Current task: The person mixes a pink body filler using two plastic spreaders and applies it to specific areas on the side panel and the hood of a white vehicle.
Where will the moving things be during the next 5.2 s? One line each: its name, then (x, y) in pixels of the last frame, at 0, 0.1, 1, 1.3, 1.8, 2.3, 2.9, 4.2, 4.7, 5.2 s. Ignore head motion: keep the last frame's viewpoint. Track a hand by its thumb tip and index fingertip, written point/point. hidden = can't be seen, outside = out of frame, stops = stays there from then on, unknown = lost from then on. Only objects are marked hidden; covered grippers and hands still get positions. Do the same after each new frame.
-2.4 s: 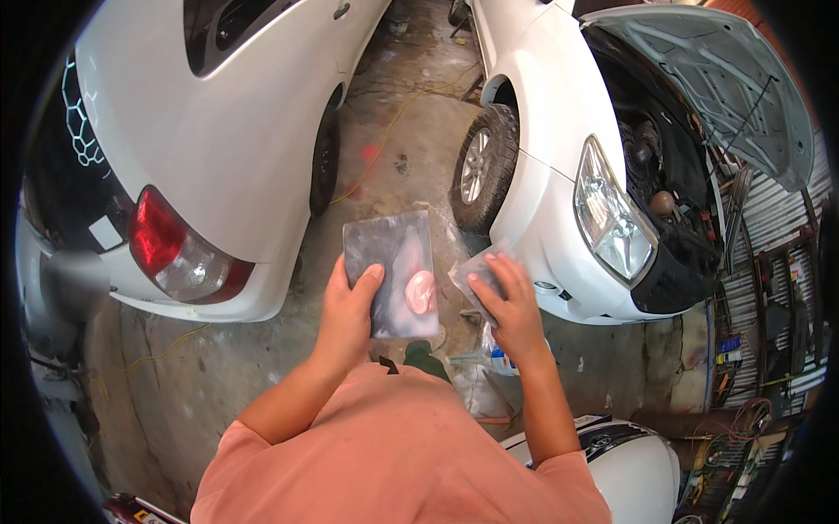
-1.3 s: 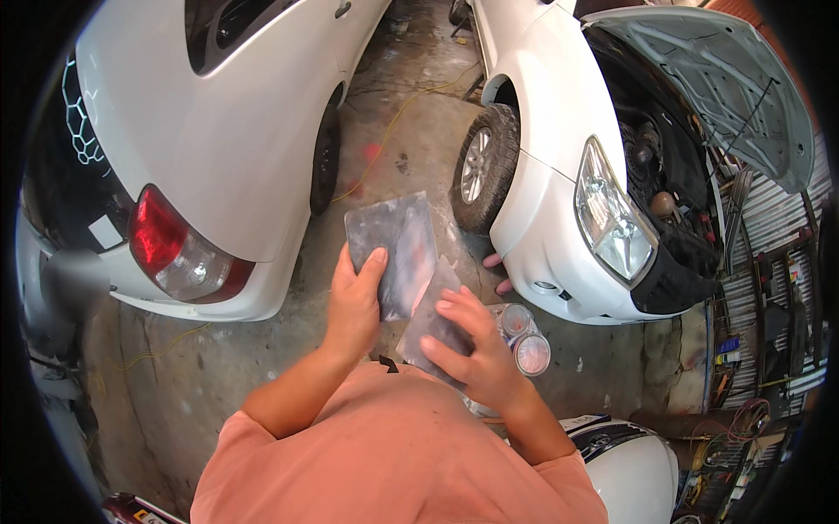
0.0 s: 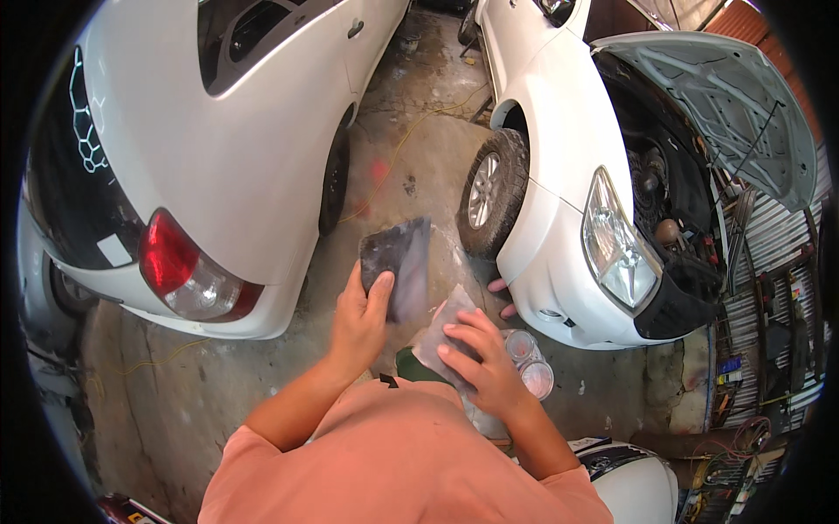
dark gray spreader with pink filler blob: (395, 270) (397, 273) (413, 114) (428, 87) (431, 47) (449, 12) outside outside outside outside
light gray spreader: (450, 338) (443, 329) (480, 130) (465, 92) (457, 52) (465, 12) (460, 3) outside outside outside
left hand: (385, 275)/(385, 255) (384, 268)/(388, 255) (404, 108)/(401, 109) (426, 80)/(425, 85) (429, 41)/(429, 46) (448, 9)/(445, 12) outside outside outside outside
right hand: (441, 375)/(438, 351) (426, 383)/(428, 346) (486, 125)/(482, 123) (469, 84)/(465, 85) (460, 48)/(460, 49) (466, 20)/(466, 6) (464, 8)/(457, 2) outside outside outside

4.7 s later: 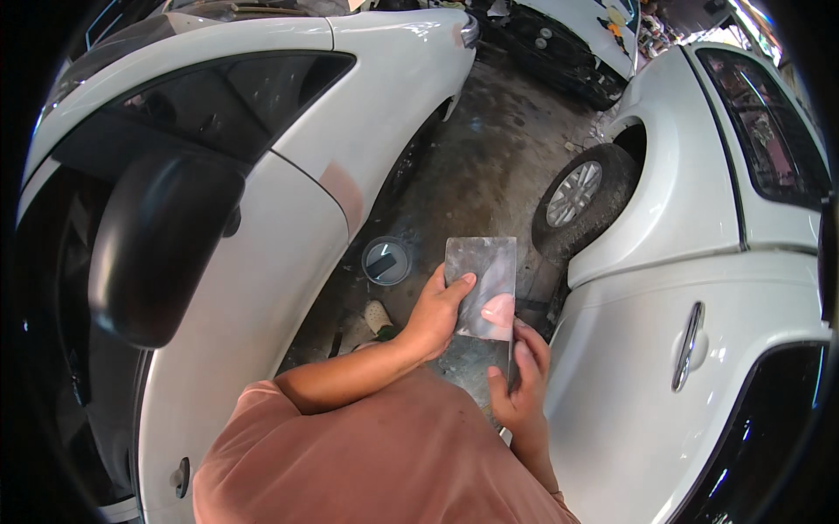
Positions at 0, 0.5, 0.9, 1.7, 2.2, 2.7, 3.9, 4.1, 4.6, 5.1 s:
dark gray spreader with pink filler blob: (480, 288) (404, 189) (397, 183) (371, 225) (454, 232) (456, 234) (440, 247) stops
light gray spreader: (514, 354) (506, 246) (495, 191) (478, 216) (442, 201) (431, 187) (361, 222) (361, 221) (361, 217) (367, 209)
left hand: (471, 274)/(474, 263) (383, 186)/(386, 176) (403, 206)/(384, 186) (383, 254)/(347, 237) (444, 235)/(446, 230) (449, 239)/(454, 237) (438, 253)/(441, 249) stops
right hand: (496, 363)/(512, 344) (511, 269)/(498, 241) (500, 219)/(484, 205) (491, 233)/(472, 205) (476, 181)/(440, 187) (452, 191)/(431, 171) (370, 235)/(360, 236) (369, 235)/(360, 234) (368, 231)/(360, 230) (375, 221)/(364, 221)

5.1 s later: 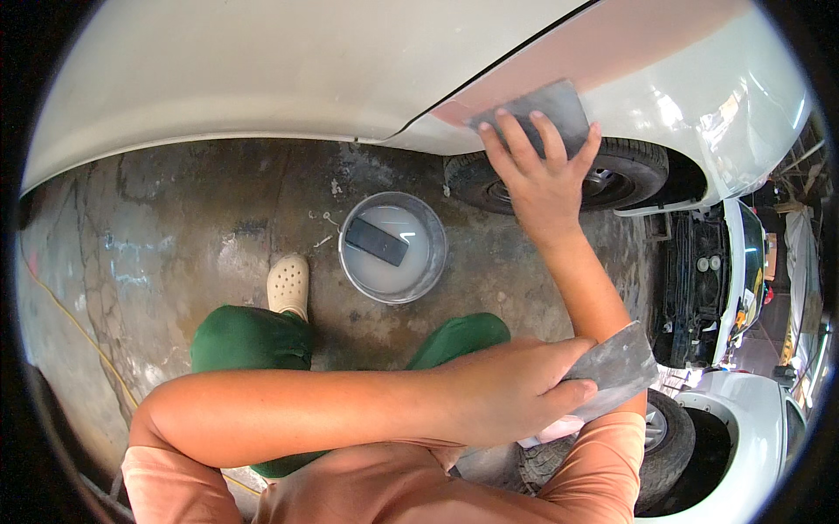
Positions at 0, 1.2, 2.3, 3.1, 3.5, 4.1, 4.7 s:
dark gray spreader with pink filler blob: (600, 380) (507, 127) (608, 346) (601, 335) (588, 311) (503, 122) (589, 356)
light gray spreader: (534, 124) (532, 234) (525, 110) (559, 88) (588, 90) (588, 241) (623, 155)
left hand: (588, 391)/(581, 376) (478, 158)/(470, 88) (582, 368)/(575, 338) (581, 354)/(564, 324) (573, 327)/(563, 299) (477, 147)/(479, 92) (565, 372)/(561, 336)
right hand: (506, 162)/(496, 134) (489, 310)/(500, 260) (489, 155)/(484, 126) (530, 143)/(509, 108) (554, 138)/(543, 103) (533, 301)/(565, 245) (578, 198)/(585, 161)

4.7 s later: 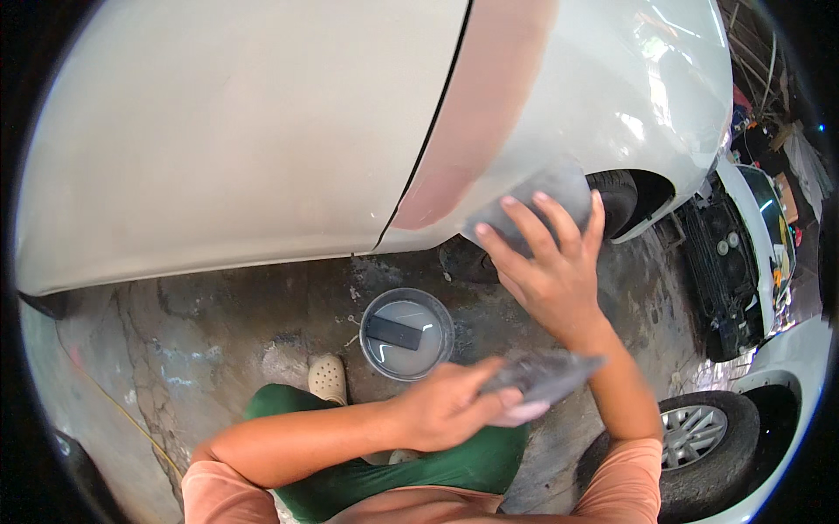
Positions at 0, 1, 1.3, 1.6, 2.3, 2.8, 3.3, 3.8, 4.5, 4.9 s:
dark gray spreader with pink filler blob: (540, 381) (549, 376) (543, 370) (542, 365) (538, 362) (530, 356) (525, 346) (379, 223) (491, 305) (507, 313)
light gray spreader: (531, 210) (490, 150) (516, 148) (499, 101) (538, 78) (550, 46) (575, 47) (526, 266) (560, 85) (539, 21)
left hand: (514, 397)/(516, 371) (526, 394)/(523, 363) (521, 389)/(520, 363) (520, 383)/(519, 361) (517, 379)/(514, 362) (510, 369)/(505, 354) (504, 357)/(502, 339) (354, 252)/(342, 208) (468, 326)/(478, 298) (483, 339)/(491, 311)
right hand: (507, 259)/(497, 230) (481, 210)/(461, 186) (503, 200)/(483, 178) (495, 173)/(470, 151) (542, 144)/(509, 123) (561, 119)/(512, 88) (582, 116)/(543, 82) (495, 340)/(494, 287) (554, 166)/(525, 133) (550, 100)/(510, 75)

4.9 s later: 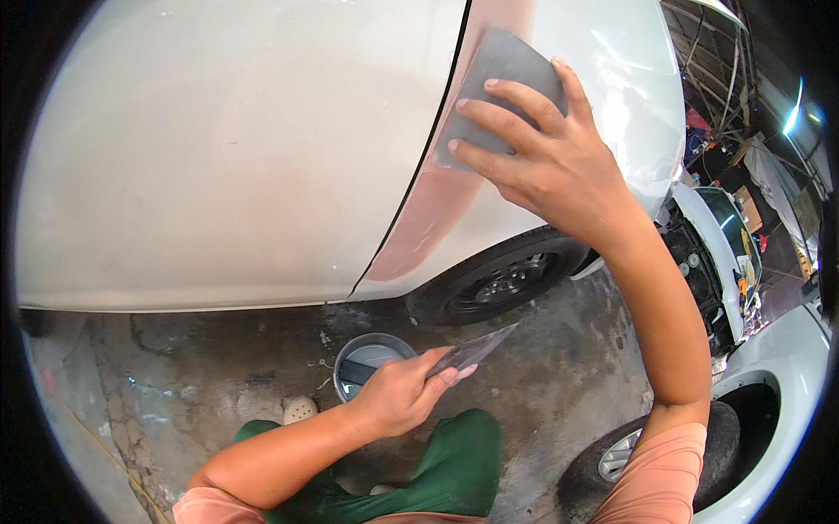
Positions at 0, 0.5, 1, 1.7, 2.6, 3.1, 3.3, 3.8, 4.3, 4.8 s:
dark gray spreader with pink filler blob: (472, 351) (473, 351) (477, 353) (435, 320) (429, 310) (461, 336) (477, 344) (465, 334) stops
light gray spreader: (501, 102) (530, 120) (488, 126) (543, 159) (496, 341) (576, 270) (556, 123) (522, 47) (555, 53) (558, 28)
left hand: (453, 375)/(458, 351) (456, 374)/(458, 350) (460, 375)/(459, 353) (421, 334)/(432, 313) (417, 339)/(424, 311) (443, 354)/(441, 334) (459, 364)/(456, 344) (450, 356)/(447, 339) stops
right hand: (506, 171)/(473, 153) (531, 188)/(501, 164) (488, 194)/(459, 177) (537, 219)/(515, 193) (475, 396)/(478, 349) (555, 316)/(574, 256) (553, 204)/(528, 148) (542, 131)/(499, 102) (572, 128)/(535, 98) (581, 99)/(538, 64)

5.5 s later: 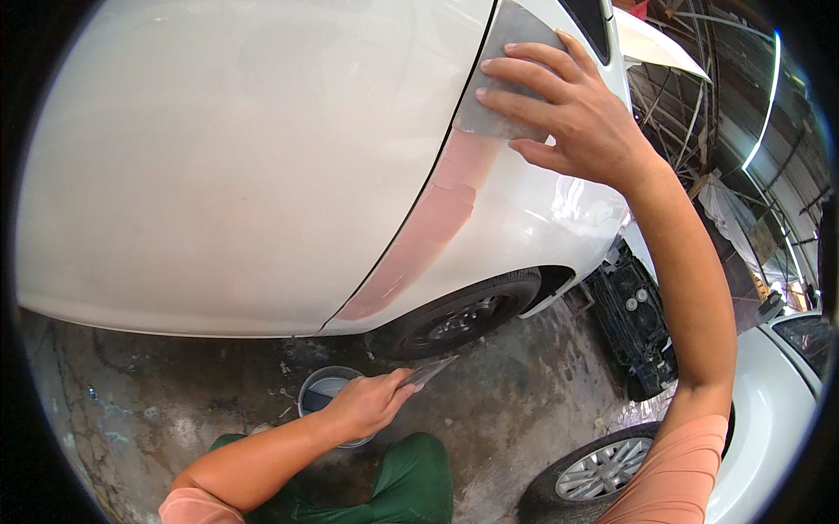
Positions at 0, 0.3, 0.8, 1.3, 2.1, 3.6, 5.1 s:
dark gray spreader with pink filler blob: (425, 373) (426, 374) (423, 377) (415, 374) (368, 401) (233, 90) outside
light gray spreader: (511, 72) (542, 91) (514, 117) (565, 350) (443, 409) (380, 444) (418, 306)
left hand: (414, 392)/(409, 375) (414, 393)/(409, 378) (408, 395)/(403, 379) (400, 391)/(399, 371) (361, 397)/(356, 383) (159, 78)/(202, 56) outside
right hand: (525, 133)/(490, 98) (552, 150)/(521, 109) (519, 180)/(492, 137) (579, 396)/(573, 330) (440, 428)/(434, 409) (389, 449)/(386, 417) (409, 321)/(401, 290)

